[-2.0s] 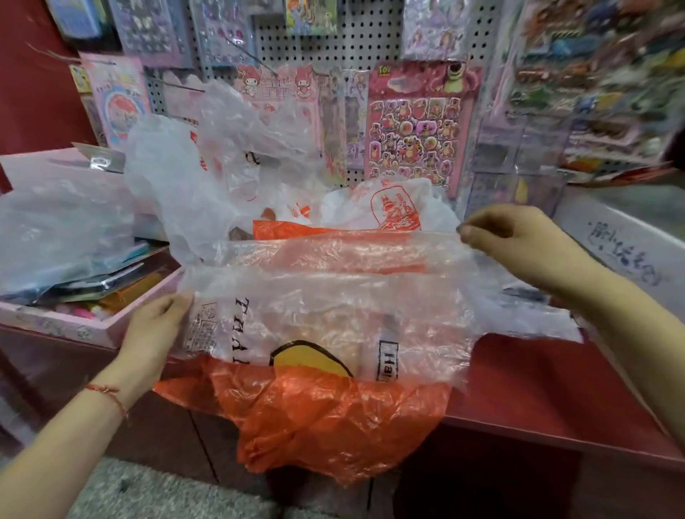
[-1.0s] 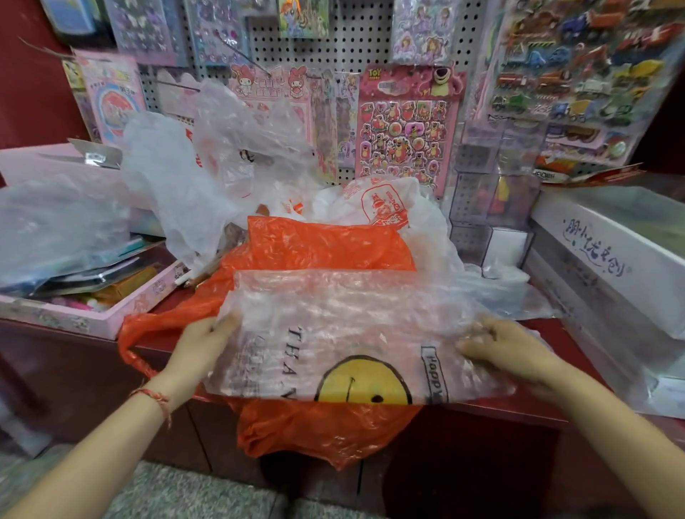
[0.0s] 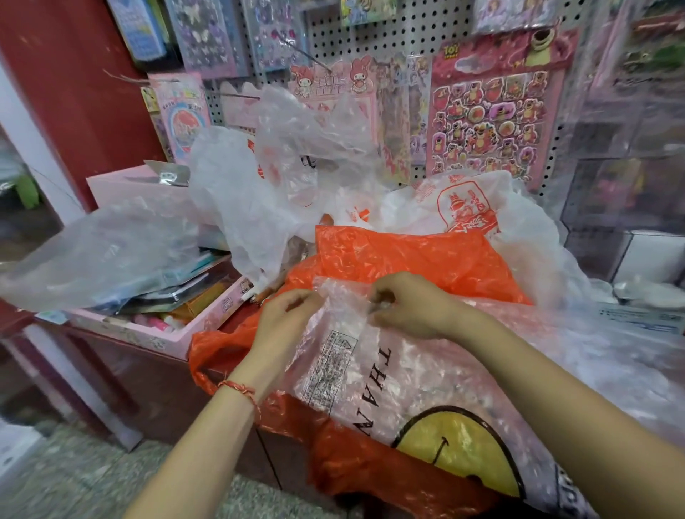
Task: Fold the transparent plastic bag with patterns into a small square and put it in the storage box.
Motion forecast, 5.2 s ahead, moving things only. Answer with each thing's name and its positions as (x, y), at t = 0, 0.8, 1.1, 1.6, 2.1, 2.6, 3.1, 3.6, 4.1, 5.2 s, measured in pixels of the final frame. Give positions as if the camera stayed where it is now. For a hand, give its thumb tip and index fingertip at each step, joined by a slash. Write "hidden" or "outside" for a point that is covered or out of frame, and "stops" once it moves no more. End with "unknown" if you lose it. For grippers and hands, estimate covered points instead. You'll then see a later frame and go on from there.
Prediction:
transparent smiley-face plastic bag: (460, 391) (426, 398) (423, 392) (424, 380) (421, 371) (411, 382) (418, 384) (420, 395) (429, 385) (444, 362)
left hand: (323, 291)/(329, 298) (286, 280)/(274, 313) (276, 288)/(273, 324) (340, 314)/(337, 302) (381, 387)/(379, 334) (341, 376)/(325, 315) (347, 401)/(346, 336) (315, 453)/(323, 388) (253, 436)/(308, 378) (278, 327)/(268, 330)
right hand: (365, 314)/(366, 311) (407, 360)/(432, 349) (476, 332)/(518, 338) (503, 291)/(535, 299) (373, 365)/(379, 342) (487, 372)/(505, 315) (398, 442)/(406, 398) (447, 467)/(425, 374) (473, 477)/(428, 406) (535, 344)/(552, 377)

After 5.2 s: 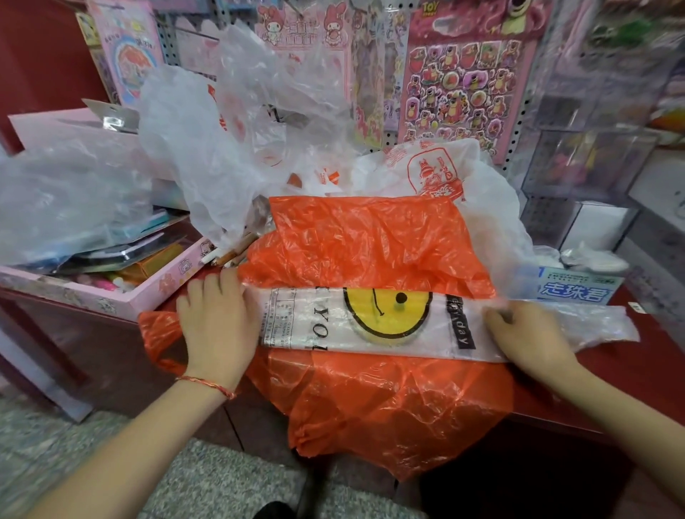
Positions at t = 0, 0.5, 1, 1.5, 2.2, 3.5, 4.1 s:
transparent smiley-face plastic bag: (407, 321) (415, 330) (441, 328) (416, 333) stops
left hand: (242, 287)/(232, 290) (324, 347)/(306, 291) (300, 344)/(281, 292) (301, 347)/(282, 292) (345, 360)/(348, 339) (293, 311)/(286, 326) (296, 310)/(276, 303)
right hand: (490, 305)/(503, 334) (498, 309)/(509, 329) (341, 328)/(328, 297) (458, 360)/(462, 302) (397, 374)/(397, 328) (492, 332)/(535, 343) (509, 350)/(507, 334)

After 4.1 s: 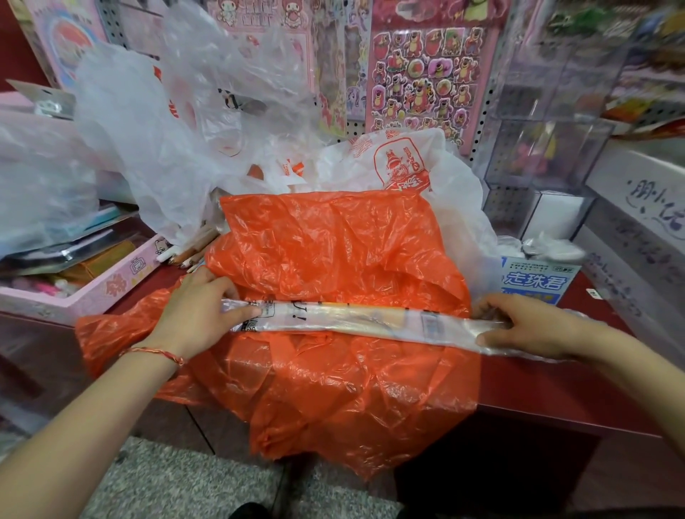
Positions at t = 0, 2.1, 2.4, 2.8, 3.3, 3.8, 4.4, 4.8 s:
transparent smiley-face plastic bag: (385, 323) (319, 248) (326, 251) (341, 261) (336, 260) (344, 279) (356, 280) (338, 276)
left hand: (258, 309)/(237, 302) (332, 304)/(336, 307) (340, 309)/(352, 311) (362, 290)/(381, 304) (348, 300)/(370, 300) (366, 301)/(388, 300) (374, 298)/(387, 296) (354, 300)/(374, 296)

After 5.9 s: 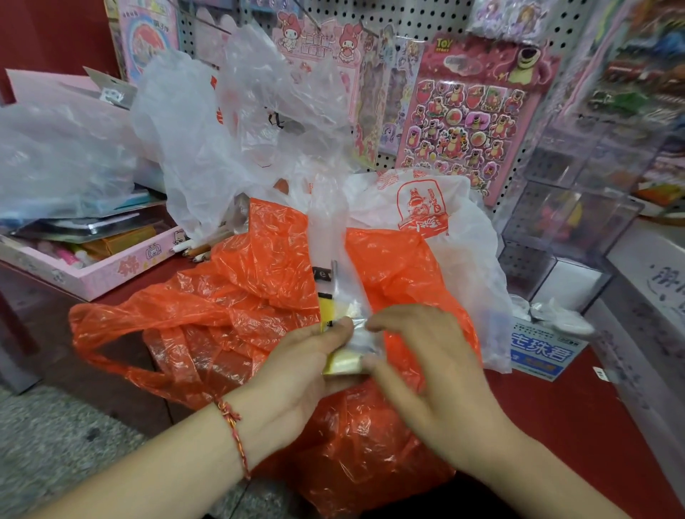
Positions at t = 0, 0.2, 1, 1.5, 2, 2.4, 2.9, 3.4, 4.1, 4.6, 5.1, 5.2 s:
transparent smiley-face plastic bag: (345, 310) (344, 321) (350, 330) (336, 314) (328, 348) (346, 332) (369, 330) (381, 322) (342, 347) (373, 320) (363, 326) (360, 335)
left hand: (357, 321)/(371, 328) (354, 327)/(371, 331) (375, 332)/(391, 337) (359, 328)/(385, 325) (368, 325)/(387, 339) (360, 314)/(382, 327) (398, 329)/(410, 334) (374, 307)/(337, 277) (332, 270)/(325, 264) (251, 187)/(272, 208) (384, 307)/(401, 306) (381, 316)/(404, 320)
right hand: (363, 353)/(359, 322) (366, 357)/(350, 335) (361, 343)/(371, 335) (363, 359)/(337, 328) (355, 371)/(332, 364) (355, 366)/(333, 351) (376, 336)/(391, 318) (387, 320)/(391, 339) (346, 366)/(367, 384) (387, 334)/(378, 328) (368, 379)/(376, 314) (384, 367)/(366, 326)

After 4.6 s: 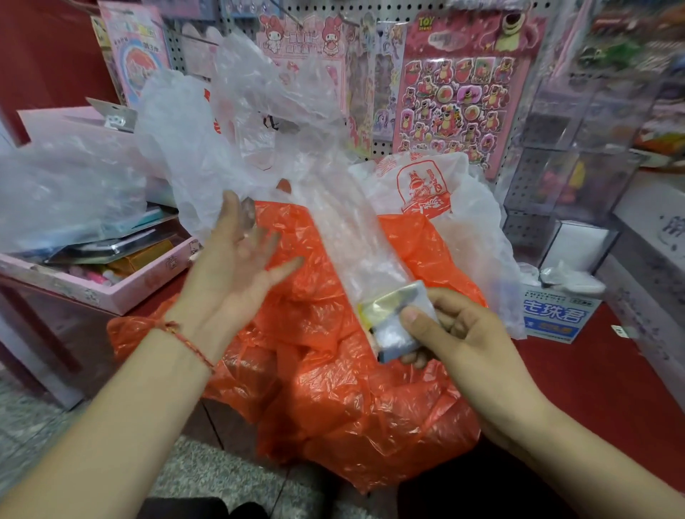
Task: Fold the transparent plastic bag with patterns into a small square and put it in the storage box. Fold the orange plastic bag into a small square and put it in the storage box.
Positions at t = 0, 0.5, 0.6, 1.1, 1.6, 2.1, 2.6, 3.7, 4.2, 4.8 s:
transparent smiley-face plastic bag: (383, 300) (374, 307) (372, 315) (391, 327) (382, 326) (433, 319) (481, 307) (525, 230) (522, 239) (537, 230)
left hand: (255, 190)/(277, 207) (392, 287)/(409, 285) (390, 295)/(413, 297) (378, 274)/(430, 316) (396, 309)/(416, 305) (420, 287)/(460, 295) (481, 285)/(492, 286) (494, 240)/(512, 238) (459, 248)/(477, 245) (325, 273)/(323, 245)
right hand: (398, 311)/(389, 307) (384, 354)/(384, 293) (398, 342)/(377, 307) (390, 325)/(399, 312) (398, 347)/(385, 301) (442, 309)/(450, 292) (490, 297)/(479, 291) (529, 209)/(525, 206) (552, 231)/(524, 196) (377, 289)/(387, 230)

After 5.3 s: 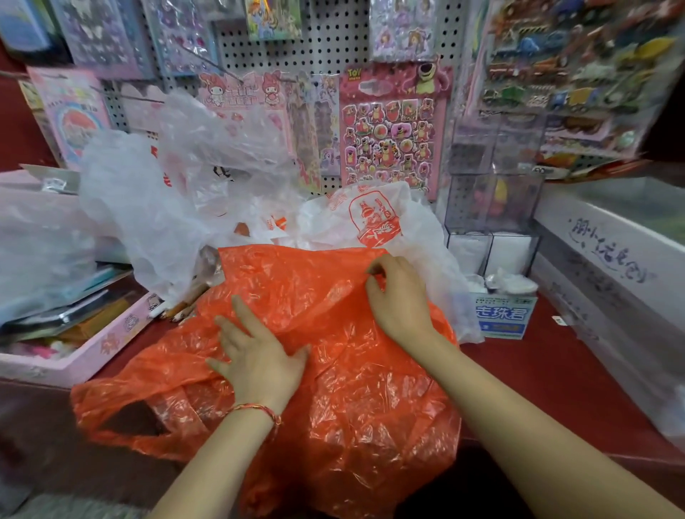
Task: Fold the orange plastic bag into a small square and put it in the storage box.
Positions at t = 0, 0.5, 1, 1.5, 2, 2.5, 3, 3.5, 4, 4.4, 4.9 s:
orange plastic bag: (310, 364) (326, 364) (331, 368) (312, 394) (295, 400) (306, 411) (315, 449) (367, 473) (358, 468) (325, 482) (334, 477)
left hand: (312, 339)/(226, 295) (263, 318)/(236, 291) (177, 268)/(180, 282) (116, 281)/(115, 287) (219, 266)/(210, 256) (348, 346)/(344, 369) (331, 291)/(329, 282) (378, 304)/(382, 301) (311, 289)/(315, 318) (272, 283)/(263, 330) (285, 313)/(287, 289)
right hand: (371, 277)/(367, 271) (395, 306)/(401, 267) (478, 278)/(463, 257) (482, 250)/(483, 280) (450, 253)/(449, 263) (453, 250)/(452, 256) (419, 273)/(415, 271) (397, 287)/(402, 282) (377, 278)/(394, 284) (315, 342)/(321, 333) (340, 319)/(337, 321)

